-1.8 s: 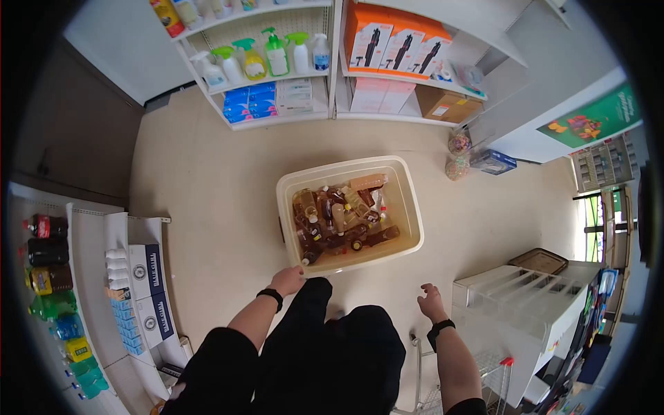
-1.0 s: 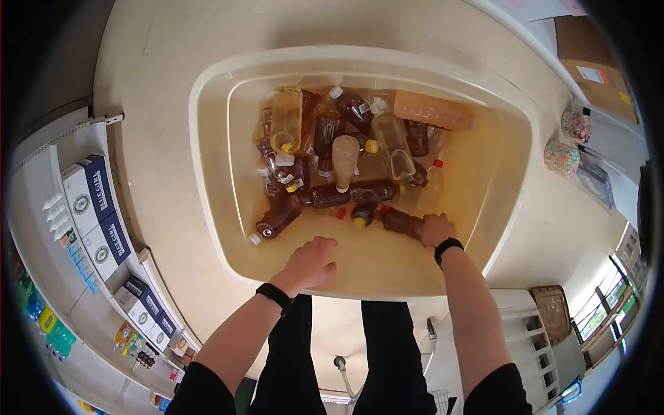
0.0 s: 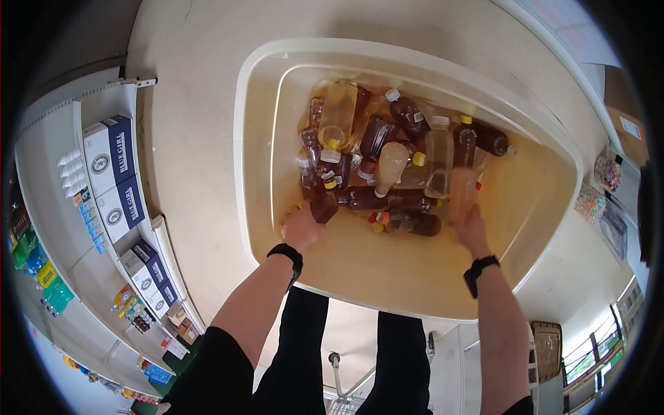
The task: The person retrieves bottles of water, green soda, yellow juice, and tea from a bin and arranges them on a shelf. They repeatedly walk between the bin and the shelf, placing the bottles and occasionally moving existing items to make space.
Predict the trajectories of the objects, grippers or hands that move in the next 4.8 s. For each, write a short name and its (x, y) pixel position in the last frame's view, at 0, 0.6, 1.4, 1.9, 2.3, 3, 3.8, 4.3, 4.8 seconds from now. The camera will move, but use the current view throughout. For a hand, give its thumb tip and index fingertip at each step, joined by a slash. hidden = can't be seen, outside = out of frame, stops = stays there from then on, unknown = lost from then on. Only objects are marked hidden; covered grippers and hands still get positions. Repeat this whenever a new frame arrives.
peach drink bottle with white cap: (462, 197) (461, 224) (462, 239) (348, 338) (142, 371) (76, 358) (54, 312) (48, 312) (54, 316)
brown drink bottle with orange cap: (390, 167) (393, 162) (410, 239) (204, 376) (125, 394) (93, 375) (64, 328) (57, 317) (55, 313)
dark tea bottle with white cap: (321, 206) (377, 234) (377, 234) hidden hidden hidden hidden hidden hidden
left hand: (321, 228)/(306, 203) (407, 183)/(389, 147) (404, 248)/(408, 234) (213, 390)/(204, 388) (134, 398)/(126, 390) (94, 369)/(94, 368) (62, 319)/(62, 317) (54, 306)/(54, 304) (52, 300)/(51, 297)
right hand: (452, 221)/(469, 204) (449, 249)/(469, 231) (453, 257)/(468, 249) (337, 367)/(384, 339) (143, 386)/(128, 369) (70, 359)/(68, 359) (51, 318)/(49, 313) (43, 317)/(41, 313) (40, 314)/(38, 312)

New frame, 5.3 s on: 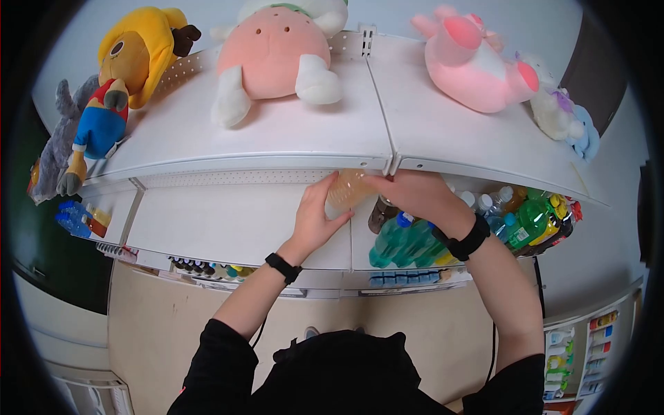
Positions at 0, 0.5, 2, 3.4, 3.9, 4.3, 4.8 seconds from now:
peach drink bottle with white cap: (351, 190) (352, 242) (361, 246) hidden hidden hidden hidden
left hand: (349, 214)/(335, 175) (352, 263)/(348, 233) (357, 269)/(348, 239) outside outside outside outside
right hand: (377, 183)/(375, 175) (363, 234)/(362, 220) (407, 235)/(406, 216) outside outside outside outside

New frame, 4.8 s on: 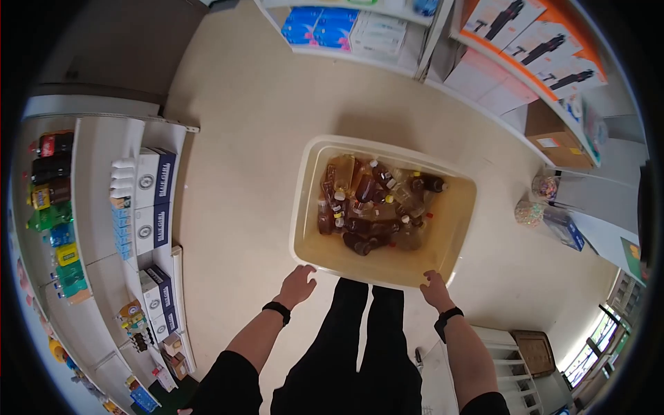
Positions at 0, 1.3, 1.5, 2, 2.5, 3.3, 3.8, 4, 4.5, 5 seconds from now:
yellow juice bottle with white cap: (341, 174) (264, 298) (194, 362) (132, 391) (83, 353) (77, 320) stops
pale yellow juice bottle with white cap: (407, 198) (355, 270) (224, 288) (111, 345) (77, 328) (58, 308) (54, 300) (53, 300) (53, 299) (65, 308)
left hand: (314, 281)/(312, 272) (263, 314)/(251, 298) (195, 372)/(190, 362) (130, 389)/(128, 386) (82, 351)/(83, 352) (75, 314)/(75, 314) (71, 303)/(68, 300) (70, 301)/(67, 299) (68, 291)/(65, 289) (79, 321)/(74, 313)
right hand: (422, 284)/(426, 273) (355, 282)/(350, 267) (220, 313)/(208, 285) (115, 359)/(99, 347) (76, 338)/(68, 330) (59, 318)/(51, 315) (55, 311)/(46, 310) (55, 312)/(46, 311) (54, 313)/(45, 311) (63, 322)/(55, 319)

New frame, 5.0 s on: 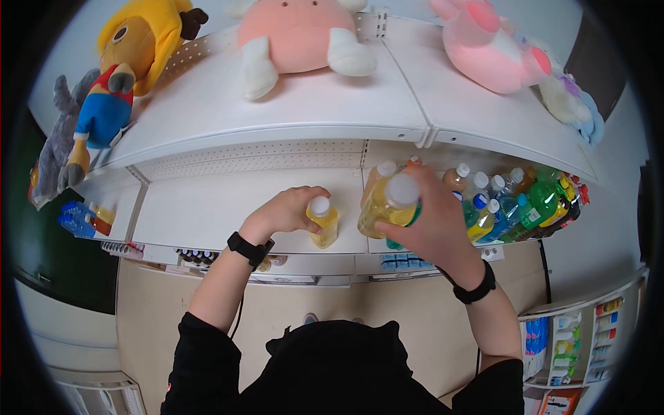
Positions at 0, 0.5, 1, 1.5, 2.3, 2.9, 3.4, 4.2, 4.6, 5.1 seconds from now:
yellow juice bottle with white cap: (323, 222) (339, 227) (351, 228) stops
pale yellow juice bottle with white cap: (387, 206) (376, 224) (378, 228) stops
left hand: (319, 230)/(327, 196) (345, 226)/(339, 202) (359, 225)/(350, 203) (359, 229)/(350, 201) (354, 255)/(340, 218) (354, 323)/(357, 317) (410, 369)/(412, 362) (366, 408)/(366, 401) outside outside
right hand: (386, 222)/(405, 179) (378, 233)/(380, 202) (387, 217)/(389, 201) (390, 208)/(389, 202) (390, 257)/(390, 243) (443, 366)/(445, 364) (470, 396)/(471, 395) outside outside outside

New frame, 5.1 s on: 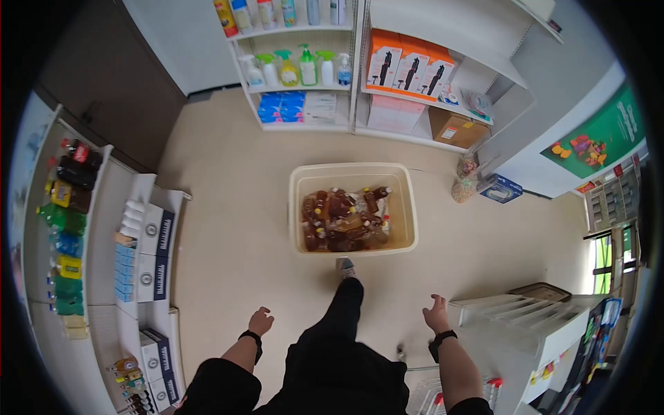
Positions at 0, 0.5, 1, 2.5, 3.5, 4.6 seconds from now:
light tea bottle with white cap: hidden (375, 216) (366, 225) (55, 347) (71, 327) hidden
left hand: (272, 317)/(268, 310) (333, 250)/(330, 245) (327, 257)/(328, 252) (78, 368)/(74, 370) (69, 331)/(72, 324) (147, 304)/(149, 296)
right hand: (426, 310)/(434, 296) (402, 243)/(401, 234) (368, 229)/(365, 225) unknown

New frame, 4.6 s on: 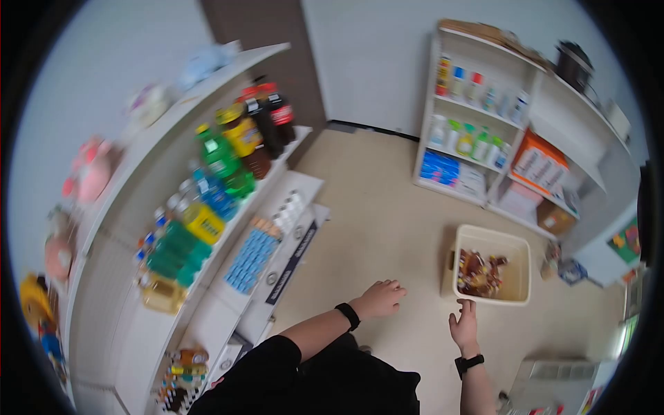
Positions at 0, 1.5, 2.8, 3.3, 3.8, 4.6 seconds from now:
dark tea bottle with white cap: (472, 295) (472, 295) (467, 297) (466, 328) (457, 381) outside
amber tea bottle with yellow cap: hidden hidden (462, 282) (474, 292) (494, 309) outside
left hand: (395, 303)/(402, 294) (481, 291)/(477, 288) (480, 280)/(469, 277) unknown
right hand: (454, 316)/(459, 301) (491, 296)/(489, 292) (459, 279)/(460, 278) unknown

